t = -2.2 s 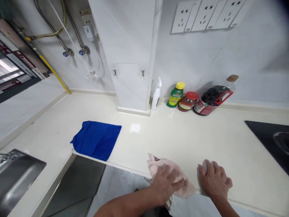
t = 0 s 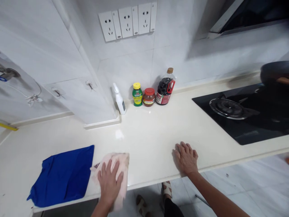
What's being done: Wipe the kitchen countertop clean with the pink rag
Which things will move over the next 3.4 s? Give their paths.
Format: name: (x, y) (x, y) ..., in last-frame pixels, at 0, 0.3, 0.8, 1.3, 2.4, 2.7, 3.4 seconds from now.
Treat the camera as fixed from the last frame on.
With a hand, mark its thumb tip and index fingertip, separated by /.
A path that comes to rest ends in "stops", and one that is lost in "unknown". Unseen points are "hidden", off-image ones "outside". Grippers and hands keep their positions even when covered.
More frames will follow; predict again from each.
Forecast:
pink rag: (111, 177) (110, 184) (126, 179) (213, 156) (245, 155) (264, 154) (288, 134)
left hand: (118, 172)/(117, 162) (114, 196)/(117, 182) (133, 187)/(133, 171) (223, 168)/(225, 154) (236, 168)/(232, 160) (196, 158)/(197, 151) (178, 156)/(174, 149)

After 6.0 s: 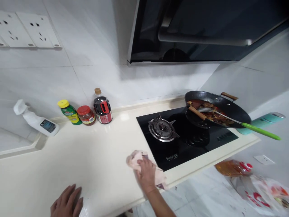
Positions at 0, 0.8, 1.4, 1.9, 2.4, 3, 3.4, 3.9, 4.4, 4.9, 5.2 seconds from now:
pink rag: (145, 168) (146, 160) (120, 128) (109, 139) (113, 161) (143, 166) (108, 168) (135, 159) (102, 142) (67, 146) (52, 160)
left hand: (78, 200)/(80, 190) (80, 203)/(80, 192) (79, 205)/(80, 193) (78, 204)/(80, 193) (76, 204)/(80, 193) (76, 204)/(80, 193) (76, 204)/(80, 194) outside outside outside outside
right hand: (139, 170)/(138, 163) (136, 165)/(140, 157) (113, 130)/(117, 127) (105, 144)/(104, 138) (106, 173)/(106, 161) (140, 174)/(139, 162) (103, 183)/(103, 170) (132, 167)/(133, 153) (95, 145)/(100, 136) (61, 151)/(61, 146) (44, 169)/(46, 160)

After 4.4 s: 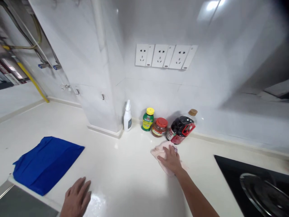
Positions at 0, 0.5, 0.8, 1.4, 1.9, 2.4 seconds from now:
pink rag: (166, 157) (135, 142) (124, 148) (106, 148) (81, 201) (119, 160)
left hand: (89, 193)/(90, 183) (88, 195)/(89, 185) (89, 196)/(89, 185) (87, 200)/(86, 187) outside/(65, 209) (85, 200)/(85, 186)
right hand: (159, 157)/(164, 148) (130, 144)/(130, 139) (119, 152)/(120, 145) (97, 154)/(98, 144) outside/(59, 211) (113, 163)/(112, 155)

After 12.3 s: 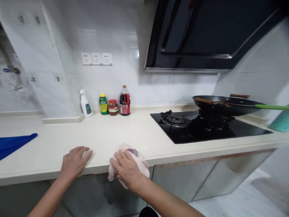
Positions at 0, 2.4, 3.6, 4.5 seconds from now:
pink rag: (129, 164) (203, 160) (126, 160) (156, 132)
left hand: (90, 151)/(90, 150) (86, 157)/(91, 154) (92, 151)/(90, 147) (92, 154)/(91, 148)
right hand: (113, 173)/(110, 160) (200, 145)/(201, 149) (122, 156)/(122, 147) (147, 129)/(150, 125)

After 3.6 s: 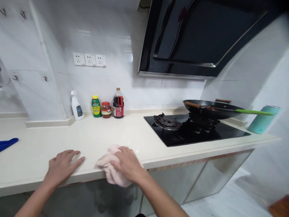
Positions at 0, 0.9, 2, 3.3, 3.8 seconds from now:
pink rag: (118, 166) (149, 136) (71, 153) (128, 129) (145, 131)
left hand: (81, 158)/(79, 154) (81, 161)/(80, 155) (73, 159)/(70, 149) (79, 159)/(78, 155) (78, 157)/(77, 156)
right hand: (113, 162)/(114, 153) (141, 133)/(143, 128) (60, 161)/(57, 153) (124, 127)/(124, 125) (140, 131)/(141, 127)

